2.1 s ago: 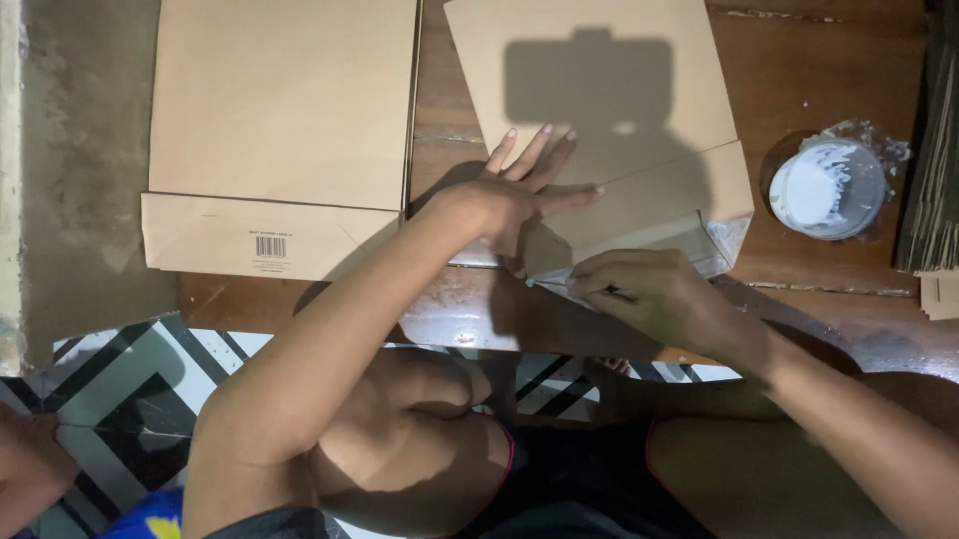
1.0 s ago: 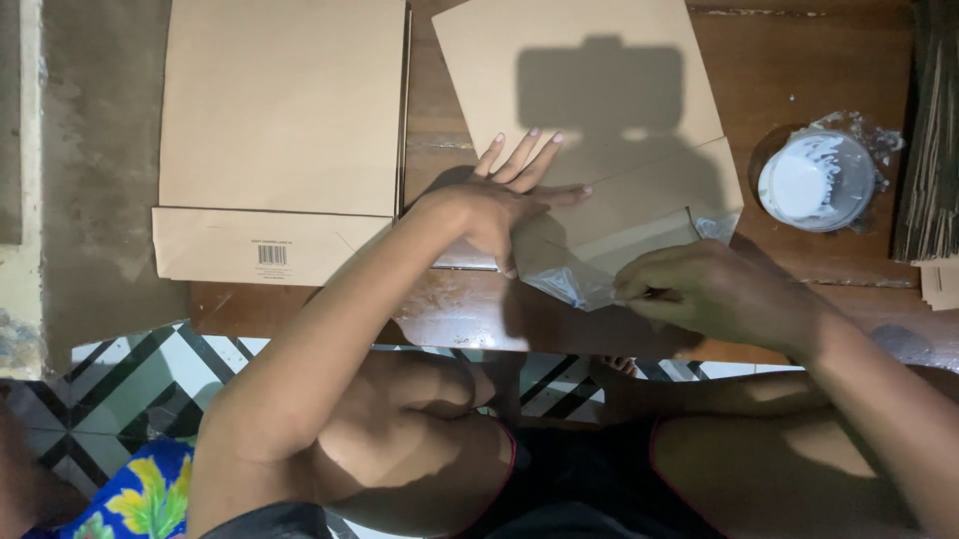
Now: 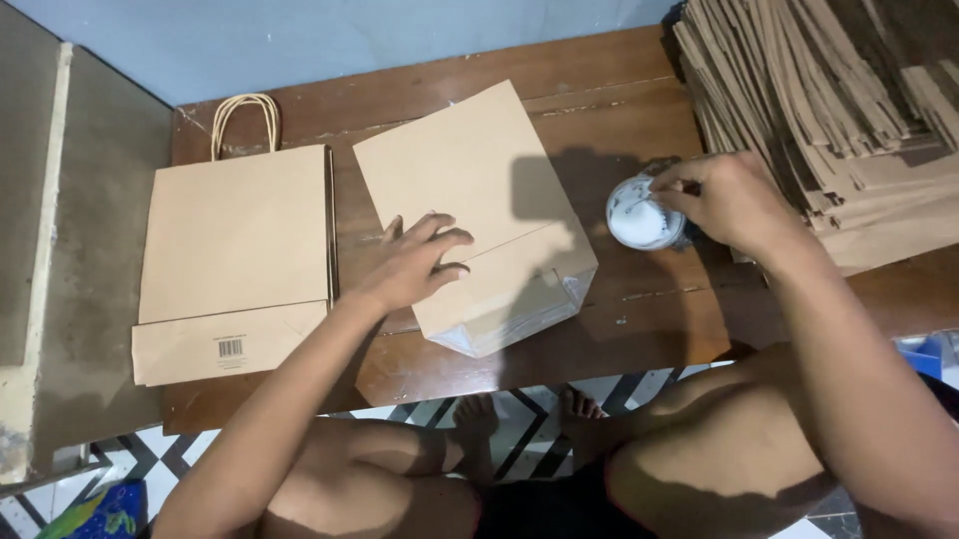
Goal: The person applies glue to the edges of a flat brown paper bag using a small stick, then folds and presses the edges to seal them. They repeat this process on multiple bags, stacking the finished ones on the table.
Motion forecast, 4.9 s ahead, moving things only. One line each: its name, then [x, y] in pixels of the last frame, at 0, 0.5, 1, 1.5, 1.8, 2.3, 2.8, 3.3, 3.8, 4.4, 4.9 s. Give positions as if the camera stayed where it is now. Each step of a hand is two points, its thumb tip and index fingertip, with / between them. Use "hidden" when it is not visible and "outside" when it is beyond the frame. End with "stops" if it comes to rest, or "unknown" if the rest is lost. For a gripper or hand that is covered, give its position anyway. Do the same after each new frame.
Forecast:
thin glue applicator stick: [652, 193] [662, 206] [665, 221] [600, 260] [609, 256] [599, 266] [595, 266] [592, 267] [587, 280] [601, 264] [659, 213]
left hand: [463, 272]/[469, 245] [523, 298]/[533, 242] [529, 299]/[534, 240] [527, 296]/[531, 243] [526, 297]/[532, 242] [529, 296]/[531, 242] [525, 298]/[530, 244] [524, 297]/[530, 243] [526, 298]/[530, 244] [521, 303]/[532, 244] [510, 313]/[518, 277]
right hand: [658, 203]/[656, 185] [670, 220]/[660, 208] [678, 224]/[665, 215] [628, 277]/[600, 271] [642, 258]/[612, 253] [632, 278]/[603, 270] [627, 269]/[600, 263] [618, 270]/[598, 266] [609, 281]/[587, 281] [624, 261]/[604, 263] [669, 219]/[660, 211]

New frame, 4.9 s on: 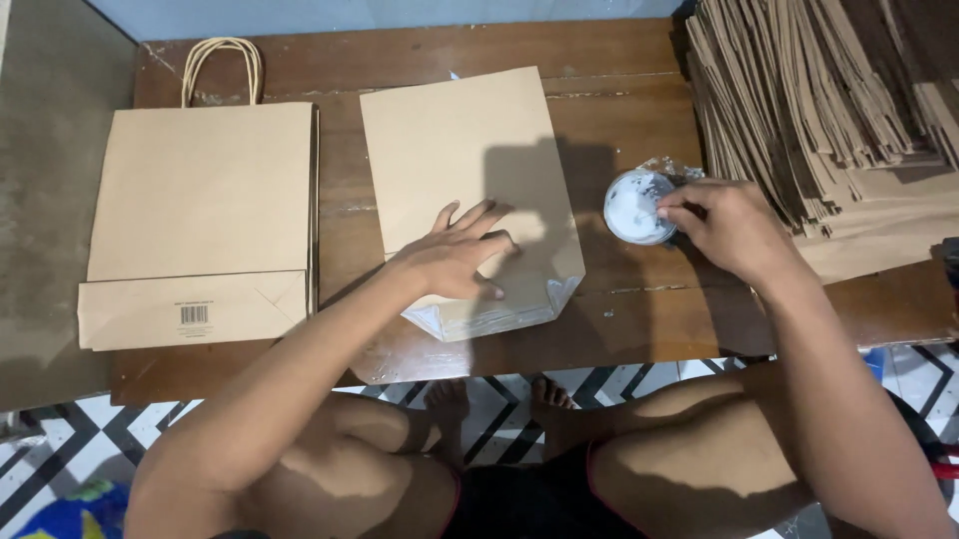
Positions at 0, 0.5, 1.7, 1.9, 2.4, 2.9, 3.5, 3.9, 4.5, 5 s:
flat brown paper bag: [470, 204] [467, 207] [470, 194] [473, 193] [475, 185] [476, 185] [474, 183] stops
thin glue applicator stick: [658, 210] [629, 236] stops
left hand: [500, 299]/[510, 263] [428, 265]/[448, 243] [413, 335]/[432, 254] [412, 320]/[430, 251] [419, 297]/[432, 242] [435, 280]/[445, 238] [480, 321]/[485, 289] [443, 310]/[452, 269] [418, 315]/[424, 272] [410, 309]/[421, 268]
right hand: [668, 216]/[659, 207] [707, 247]/[714, 200] [550, 337]/[521, 243] [547, 315]/[524, 239] [524, 296]/[519, 236] [510, 281]/[515, 236] [510, 267]/[500, 233] [509, 271]/[501, 234] [453, 241]/[460, 229] [412, 233]/[430, 196]

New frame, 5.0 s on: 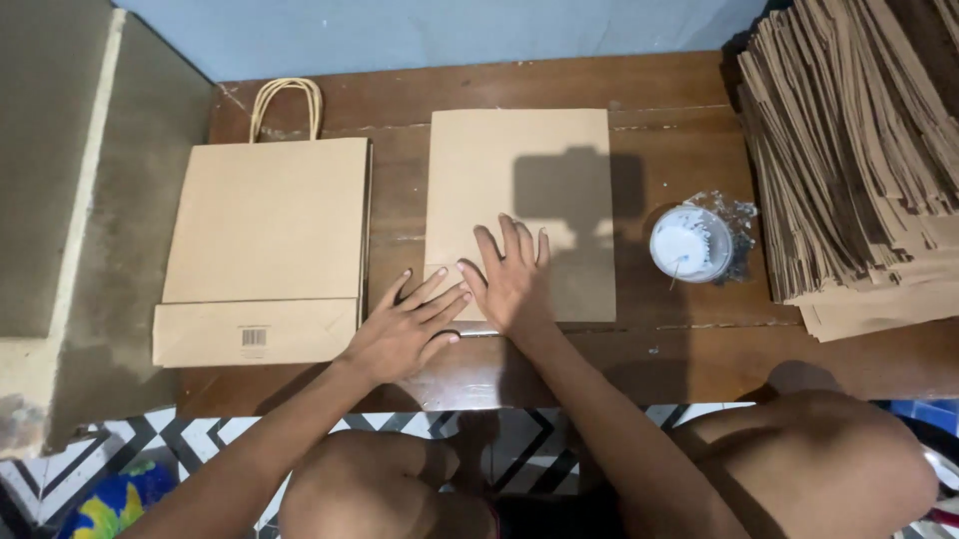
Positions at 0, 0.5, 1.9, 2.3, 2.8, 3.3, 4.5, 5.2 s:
left hand: [456, 339]/[468, 299] [462, 331]/[474, 296] [463, 356]/[457, 302] [455, 377]/[445, 324] [548, 351]/[545, 298] [492, 339]/[487, 294] [467, 320]/[462, 294] [522, 344]/[527, 297]
right hand: [460, 265]/[479, 229] [510, 265]/[527, 219] [558, 256]/[564, 227] [554, 259]/[561, 229] [553, 260]/[559, 229] [554, 258]/[560, 228] [554, 260]/[557, 231] [533, 254]/[541, 236]

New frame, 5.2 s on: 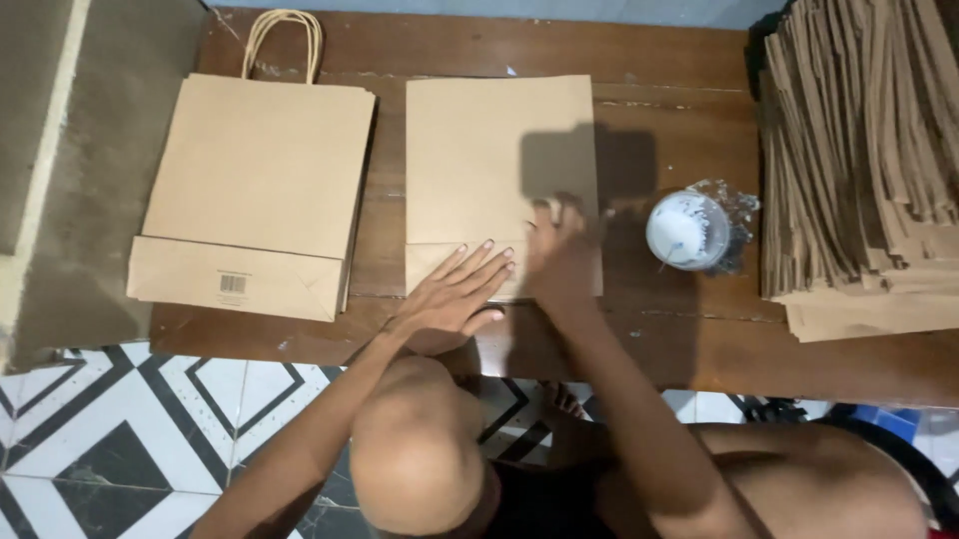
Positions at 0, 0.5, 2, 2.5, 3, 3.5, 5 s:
flat brown paper bag: [502, 186] [502, 186] [490, 189] [488, 187] [487, 186] [501, 192] [851, 180]
left hand: [505, 312]/[515, 266] [505, 313]/[513, 266] [414, 320]/[413, 291] [432, 313]/[431, 287] [451, 300]/[409, 225] [428, 278]/[384, 210] [403, 210]/[436, 220]
right hand: [525, 221]/[536, 203] [530, 224]/[538, 191] [600, 247]/[583, 219] [587, 256]/[579, 216] [473, 125]/[483, 108] [496, 106]/[511, 49] outside

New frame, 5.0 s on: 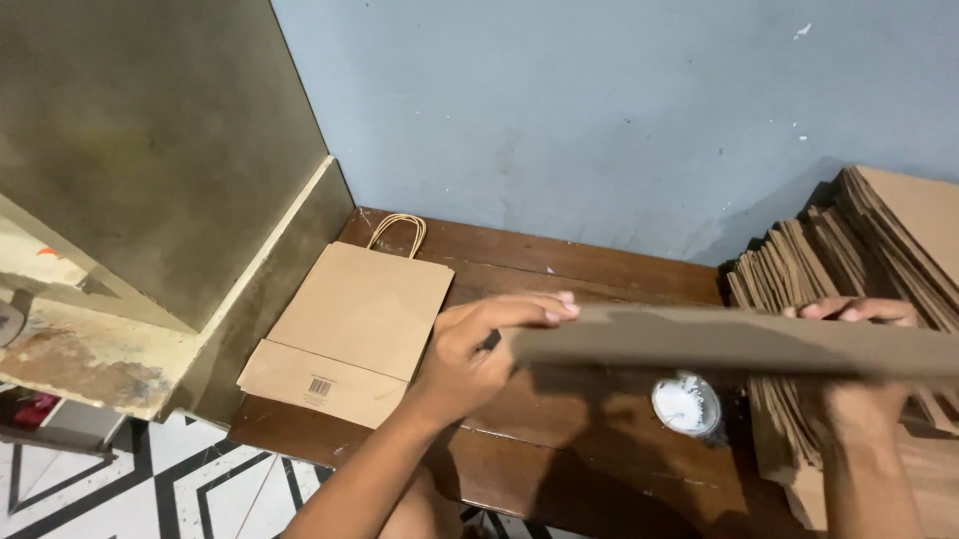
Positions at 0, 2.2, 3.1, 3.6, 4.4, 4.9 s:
flat brown paper bag: [742, 338] [654, 309] [671, 303] [618, 290] [340, 329] [348, 324]
left hand: [532, 316]/[554, 316] [542, 381]/[528, 275] [534, 397]/[542, 303] [498, 335]/[468, 245] [307, 424]/[274, 368] [357, 410]/[347, 371]

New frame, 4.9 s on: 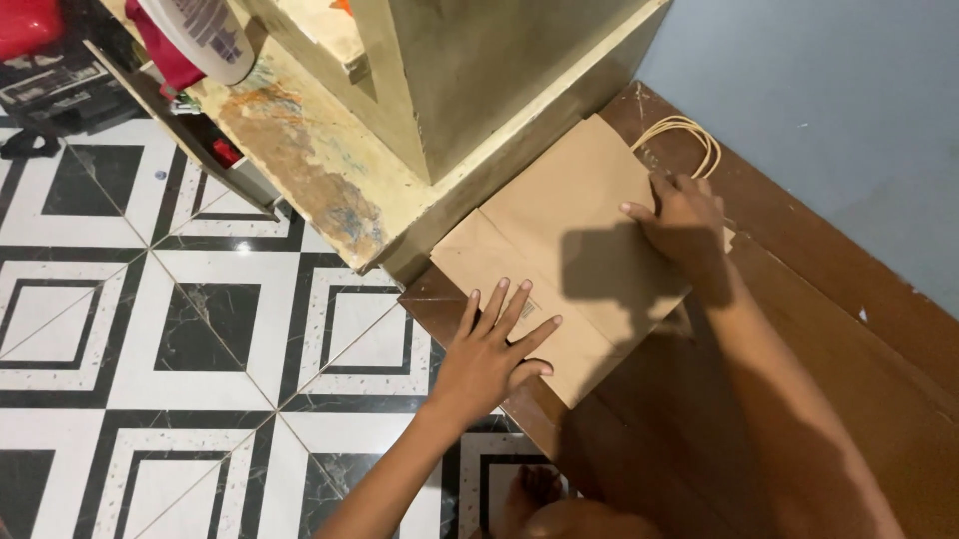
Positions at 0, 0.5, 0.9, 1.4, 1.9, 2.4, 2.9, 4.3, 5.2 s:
flat brown paper bag: [581, 258] [621, 286] stops
flat brown paper bag: hidden hidden outside outside outside hidden outside [781, 440] [778, 418]
left hand: [554, 375]/[561, 321] [585, 376]/[580, 370] outside outside outside unknown
right hand: [621, 206]/[651, 178] [705, 282]/[715, 223] outside outside unknown

